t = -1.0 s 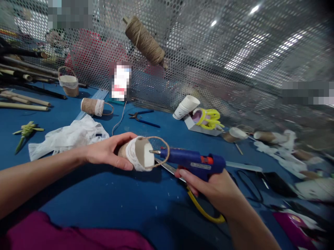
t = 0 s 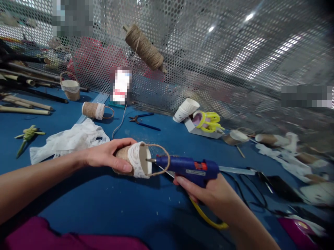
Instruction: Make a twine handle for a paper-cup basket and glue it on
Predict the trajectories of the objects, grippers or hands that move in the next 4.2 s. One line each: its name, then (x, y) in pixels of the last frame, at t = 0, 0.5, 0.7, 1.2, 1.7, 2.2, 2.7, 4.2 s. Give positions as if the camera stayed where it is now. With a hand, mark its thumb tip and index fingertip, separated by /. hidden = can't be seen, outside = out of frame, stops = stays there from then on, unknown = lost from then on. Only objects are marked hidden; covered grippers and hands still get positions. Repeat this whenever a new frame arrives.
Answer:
paper cup wrapped in twine and lace: (134, 160) (135, 155) (136, 157) (136, 156) (138, 154) (141, 157) (140, 154) (141, 143)
short twine handle piece: (169, 157) (168, 152) (168, 153) (168, 154) (155, 135) (147, 135) (146, 133) (137, 110)
blue hot glue gun: (190, 169) (191, 169) (195, 165) (191, 169) (197, 149) (186, 147) (176, 142) (184, 153)
left hand: (134, 171)/(141, 154) (132, 169)/(140, 148) (133, 171)/(141, 148) (134, 172)/(142, 147) (136, 172)/(140, 145) (143, 171)/(136, 146) (143, 168)/(135, 144) (137, 112)/(136, 111)
right hand: (174, 175)/(178, 183) (177, 177)/(179, 185) (179, 172)/(177, 180) (175, 176)/(179, 184) (186, 151)/(180, 155) (171, 148)/(172, 150) (175, 141)/(175, 150) (133, 152)/(144, 133)

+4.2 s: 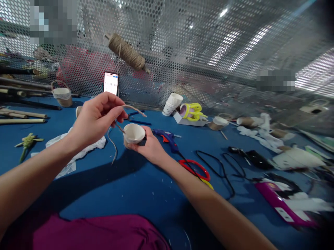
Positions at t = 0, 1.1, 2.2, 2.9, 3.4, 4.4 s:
short twine handle piece: (124, 106) (128, 149) (127, 157) (127, 157) (128, 157) (127, 154)
blue hot glue gun: (166, 136) (184, 128) (175, 157) (172, 158) (172, 159) (176, 158)
left hand: (125, 108)/(124, 107) (134, 146)/(134, 156) (132, 156)/(132, 161) stops
right hand: (128, 145)/(136, 128) (176, 137)/(175, 137) (165, 165)/(167, 171) (164, 164)/(160, 164) (165, 164)/(162, 167) (166, 164)/(165, 169)

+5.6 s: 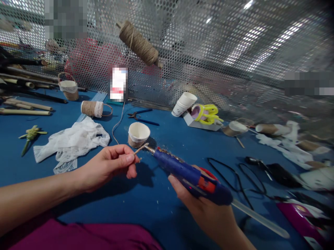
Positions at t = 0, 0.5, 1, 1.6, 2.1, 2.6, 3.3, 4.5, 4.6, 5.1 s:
short twine handle piece: (130, 157) (130, 154) (130, 155) (124, 150) stops
blue hot glue gun: (192, 176) (197, 177) (191, 180) (206, 180) (197, 182) stops
left hand: (136, 155)/(134, 163) (136, 153)/(134, 162) (137, 154)/(136, 163) (124, 144)/(128, 145) stops
right hand: (174, 175)/(168, 175) (176, 178)/(173, 180) (174, 177)/(169, 177) (181, 178)/(177, 179) (175, 176)/(173, 176) (174, 176)/(175, 178) (174, 176)/(175, 176) (174, 177)/(175, 178) (173, 177)/(175, 180) (174, 176)/(176, 177)

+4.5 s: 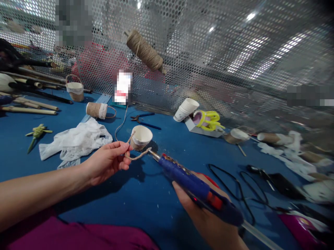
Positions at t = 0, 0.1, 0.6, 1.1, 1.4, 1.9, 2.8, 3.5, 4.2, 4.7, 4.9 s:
short twine handle piece: (127, 153) (127, 153) (127, 153) (127, 153) (127, 153) (127, 152) (124, 143) (122, 138) (147, 145) (150, 116) (148, 114)
blue hot glue gun: (197, 188) (195, 190) (197, 188) (194, 190) (195, 190) (198, 186) (196, 150) (184, 143) (187, 145) (189, 147) (189, 147)
left hand: (127, 147)/(131, 149) (128, 147)/(130, 149) (127, 147)/(131, 150) (127, 148)/(130, 150) (128, 147)/(130, 150) (127, 146)/(130, 148) (125, 139)/(128, 141) (126, 131)/(128, 136) (146, 143)/(142, 146) (141, 120)/(140, 121) (140, 118)/(139, 119)
right hand: (176, 180)/(176, 182) (174, 181)/(176, 184) (176, 180)/(177, 181) (174, 183)/(177, 190) (175, 184)/(176, 185) (175, 185)/(170, 184) (185, 152)/(184, 156) (183, 143)/(185, 147) (150, 147)/(149, 146) (157, 125)/(158, 127) (153, 122)/(154, 125)

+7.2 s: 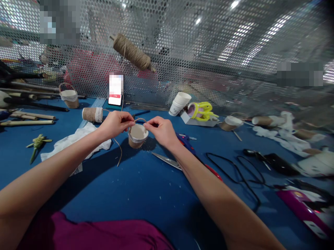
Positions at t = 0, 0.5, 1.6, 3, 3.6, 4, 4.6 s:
paper cup wrapped in twine and lace: (138, 136) (138, 136) (143, 158) (145, 160) (145, 162) (145, 161) (145, 169)
short twine handle piece: (140, 119) (140, 120) (153, 130) (170, 159) (172, 160) (169, 159) (163, 147)
left hand: (134, 124)/(134, 125) (134, 123)/(132, 126) (137, 165)/(151, 145) (150, 193)/(156, 147) (147, 195)/(156, 149) (147, 192)/(156, 151) (140, 199)/(161, 171)
right hand: (144, 124)/(145, 128) (145, 125)/(145, 127) (160, 149)/(165, 157) (159, 193)/(156, 163) (160, 179)/(159, 176) (159, 178)/(160, 176) (163, 145)/(164, 150)

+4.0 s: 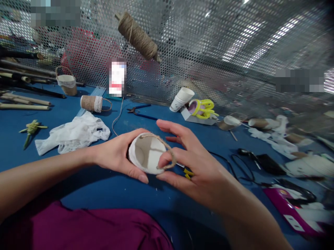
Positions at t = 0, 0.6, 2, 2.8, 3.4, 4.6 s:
paper cup wrapped in twine and lace: (147, 153) (147, 161) (153, 176) (143, 139) (145, 141) (149, 151)
short twine handle piece: (172, 152) (167, 140) (178, 163) (157, 126) (159, 130) (163, 137)
left hand: (148, 184)/(158, 144) (142, 190)/(163, 164) (150, 209)/(162, 173) (153, 159)/(146, 129) (153, 158)/(145, 132) (154, 176)/(154, 141)
right hand: (159, 171)/(161, 168) (167, 138)/(167, 143) (154, 155)/(153, 158) (159, 144)/(158, 137) (148, 153)/(150, 156) (166, 135)/(167, 148)

